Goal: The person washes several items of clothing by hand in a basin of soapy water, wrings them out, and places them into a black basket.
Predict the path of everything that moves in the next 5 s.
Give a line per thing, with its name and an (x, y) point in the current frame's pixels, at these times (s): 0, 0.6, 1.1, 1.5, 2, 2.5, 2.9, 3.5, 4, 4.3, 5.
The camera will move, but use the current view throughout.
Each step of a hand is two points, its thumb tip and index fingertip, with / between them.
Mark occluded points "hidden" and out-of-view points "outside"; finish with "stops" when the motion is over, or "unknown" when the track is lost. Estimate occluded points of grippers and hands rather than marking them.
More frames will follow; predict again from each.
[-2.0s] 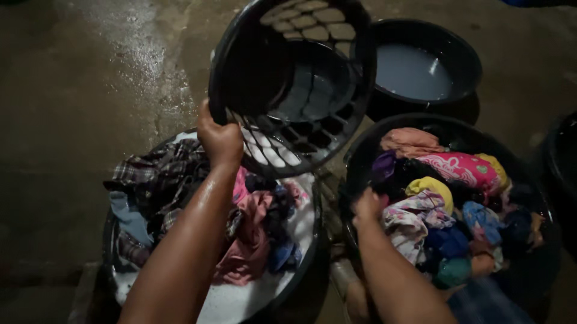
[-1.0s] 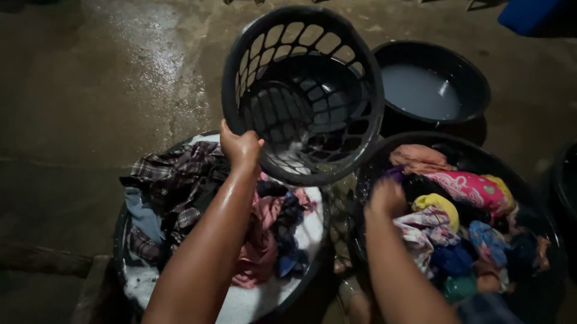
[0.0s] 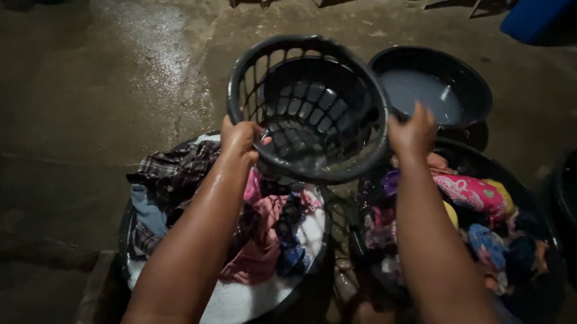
black plastic laundry basket: (308, 108) (372, 86) (354, 81) (315, 89) (297, 85) (284, 85) (279, 90) (288, 99) (295, 99) (276, 101) (272, 74)
left hand: (258, 129)/(242, 109) (283, 128)/(286, 90) (264, 116)/(253, 113) (250, 113)/(249, 122) (263, 133)/(256, 132) (244, 111)/(246, 119) (232, 105)/(238, 115) (216, 108)/(236, 126) (201, 124)/(228, 136) (226, 159)/(231, 165) (246, 145)/(246, 147)
right hand: (387, 118)/(407, 107) (368, 169)/(366, 167) (376, 166)/(384, 158) (380, 197)/(371, 200) (323, 160)/(312, 160) (361, 192)/(352, 190) (367, 158)/(358, 157) (339, 121)/(334, 116) (349, 155)/(354, 154) (332, 153)/(342, 125) (317, 123)/(328, 111)

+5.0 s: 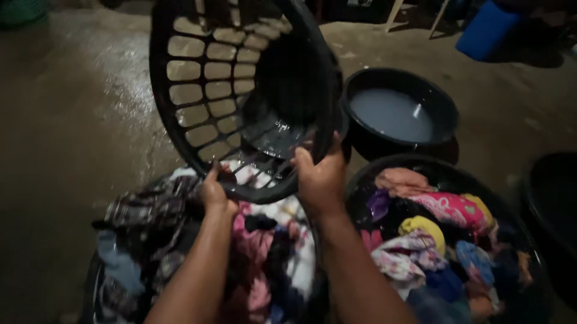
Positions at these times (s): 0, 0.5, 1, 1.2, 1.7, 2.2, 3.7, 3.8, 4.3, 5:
black plastic laundry basket: (248, 95) (226, 81) (217, 37) outside outside outside outside outside outside outside
left hand: (224, 166)/(224, 168) (189, 177)/(189, 163) (157, 166)/(159, 168) (134, 148)/(154, 158) (88, 114)/(93, 126) (130, 135)/(137, 143) (151, 140)/(155, 145) (152, 144)/(155, 148) (102, 129)/(119, 137) (116, 135)/(118, 134)
right hand: (297, 147)/(308, 134) (286, 141)/(301, 129) (241, 63)/(289, 48) outside unknown

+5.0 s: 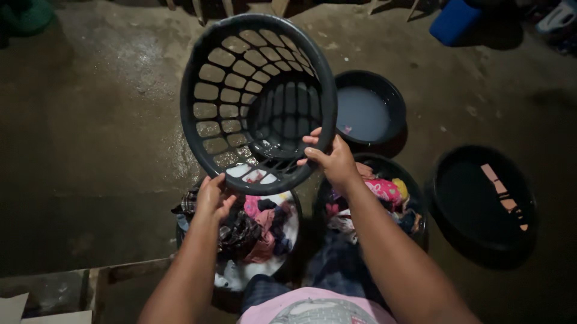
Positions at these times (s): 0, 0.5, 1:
black plastic laundry basket: (260, 104) (259, 102) (264, 73)
left hand: (222, 176)/(219, 173) (227, 172)/(224, 171) (238, 143)/(234, 145)
right hand: (309, 151)/(313, 135) (312, 136)/(314, 121) (323, 97)/(321, 83)

